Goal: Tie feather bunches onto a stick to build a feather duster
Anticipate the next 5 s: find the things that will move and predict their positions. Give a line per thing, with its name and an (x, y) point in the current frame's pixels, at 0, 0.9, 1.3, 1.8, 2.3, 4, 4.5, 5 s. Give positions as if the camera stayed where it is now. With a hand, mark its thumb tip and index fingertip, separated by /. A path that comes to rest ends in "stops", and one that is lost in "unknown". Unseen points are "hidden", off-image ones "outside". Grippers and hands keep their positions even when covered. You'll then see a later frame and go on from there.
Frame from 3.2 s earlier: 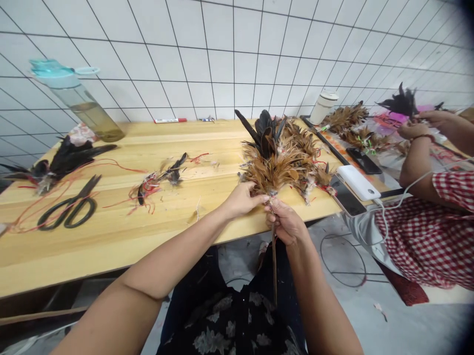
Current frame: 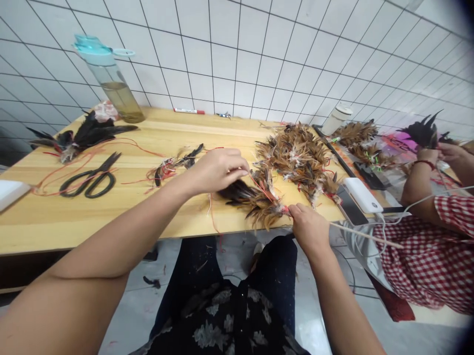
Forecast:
feather duster on a stick: (265, 206) (362, 169) (456, 132) (330, 142) (290, 157) (242, 170) (224, 170) (267, 163)
red binding string: (258, 183) (246, 169) (239, 160) (310, 184) (298, 198) (252, 234) (245, 233) (256, 211)
left hand: (247, 171)/(247, 175) (239, 169)/(232, 171) (188, 161)/(180, 164) (263, 170)/(273, 156) (276, 184)/(271, 185) unknown

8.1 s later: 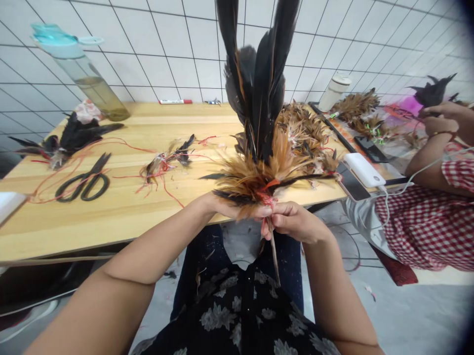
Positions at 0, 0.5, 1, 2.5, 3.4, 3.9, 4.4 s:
feather duster on a stick: (261, 176) (272, 159) (297, 150) (326, 152) (314, 160) (287, 148) (277, 150)
red binding string: (267, 202) (274, 197) (284, 183) (289, 186) (259, 227) (253, 222) (254, 224)
left hand: (277, 218)/(261, 233) (281, 200)/(269, 204) (267, 176)/(273, 184) (279, 169)/(279, 182) (247, 162)/(249, 162) (268, 165)/(263, 164) (278, 174)/(273, 173)
right hand: (272, 220)/(262, 227) (277, 204)/(272, 214) (290, 184)/(289, 200) (308, 184)/(301, 189) (301, 186)/(295, 192) (279, 173)/(275, 182) (276, 176)/(272, 186)

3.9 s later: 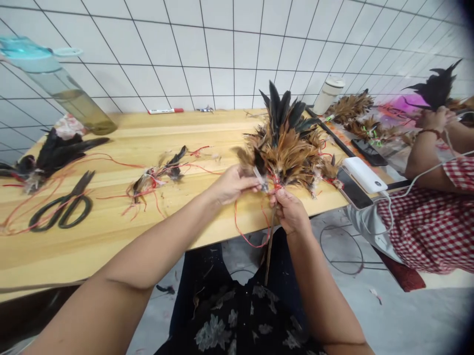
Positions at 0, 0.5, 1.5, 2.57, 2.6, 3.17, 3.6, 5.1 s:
feather duster on a stick: (283, 160) (273, 162) (271, 166) (275, 163) (274, 164) (294, 157) (289, 161) (249, 170)
brown and black feather bunch: (252, 168) (258, 174) (262, 179) hidden hidden hidden hidden hidden
red binding string: (250, 243) (252, 245) (251, 247) (253, 250) (253, 251) (254, 249) (280, 199) (227, 191)
left hand: (264, 181)/(259, 178) (275, 190)/(270, 187) (281, 196)/(270, 195) (282, 200)/(276, 197) (283, 200)/(276, 198) (279, 208)/(287, 195) (275, 202)/(276, 205) (278, 187)/(271, 196)
right hand: (276, 188)/(272, 195) (273, 191)/(269, 201) (271, 198)/(265, 205) (272, 206)/(269, 220) (272, 206)/(269, 220) (288, 196)/(285, 206) (290, 194)/(286, 202) (274, 195)/(269, 194)

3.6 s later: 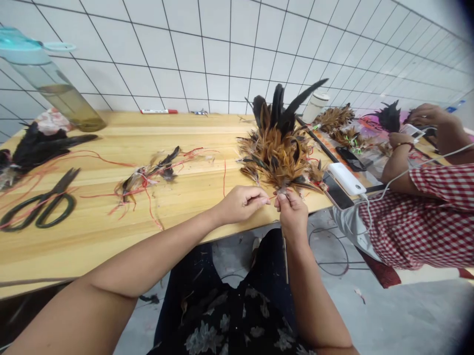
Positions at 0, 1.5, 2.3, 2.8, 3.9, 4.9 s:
feather duster on a stick: (280, 163) (243, 170) (250, 173) (254, 187) (252, 161) (256, 171)
red binding string: (271, 198) (221, 190) (221, 190) hidden (254, 183) hidden
left hand: (266, 200)/(267, 204) (269, 186)/(262, 196) (269, 200)/(263, 207) unknown
right hand: (280, 194)/(277, 201) (265, 195)/(261, 194) (266, 206)/(258, 206) (273, 218)/(261, 231) (257, 197)/(253, 209) (275, 195)/(270, 197)

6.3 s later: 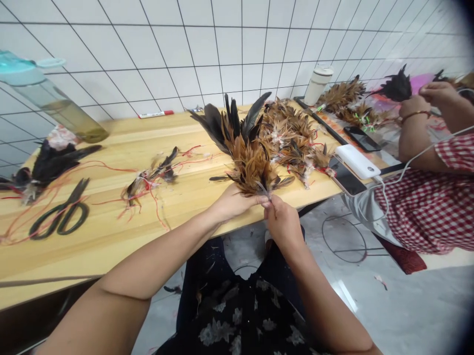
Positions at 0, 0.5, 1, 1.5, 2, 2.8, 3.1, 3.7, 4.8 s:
feather duster on a stick: (252, 170) (258, 170) (261, 170) (273, 171) (256, 217) (352, 137) (334, 137) (285, 149) (299, 159)
red binding string: hidden hidden (270, 200) (278, 195) (255, 174) (279, 175) (270, 175) (222, 174) (230, 175)
left hand: (270, 200)/(268, 198) (270, 202)/(265, 200) (265, 194)/(257, 197) (258, 204)/(259, 207) (246, 142)/(242, 144) (251, 179)/(246, 181) (251, 200)/(252, 200) (284, 185)/(278, 188) (277, 182)/(261, 190)
right hand: (269, 204)/(264, 211) (266, 202)/(262, 212) (274, 201)/(268, 217) (297, 193)/(293, 195) (298, 216)/(291, 223) (338, 178)/(325, 190) (325, 166)/(313, 177) (289, 189)/(284, 207) (299, 198)/(293, 214)

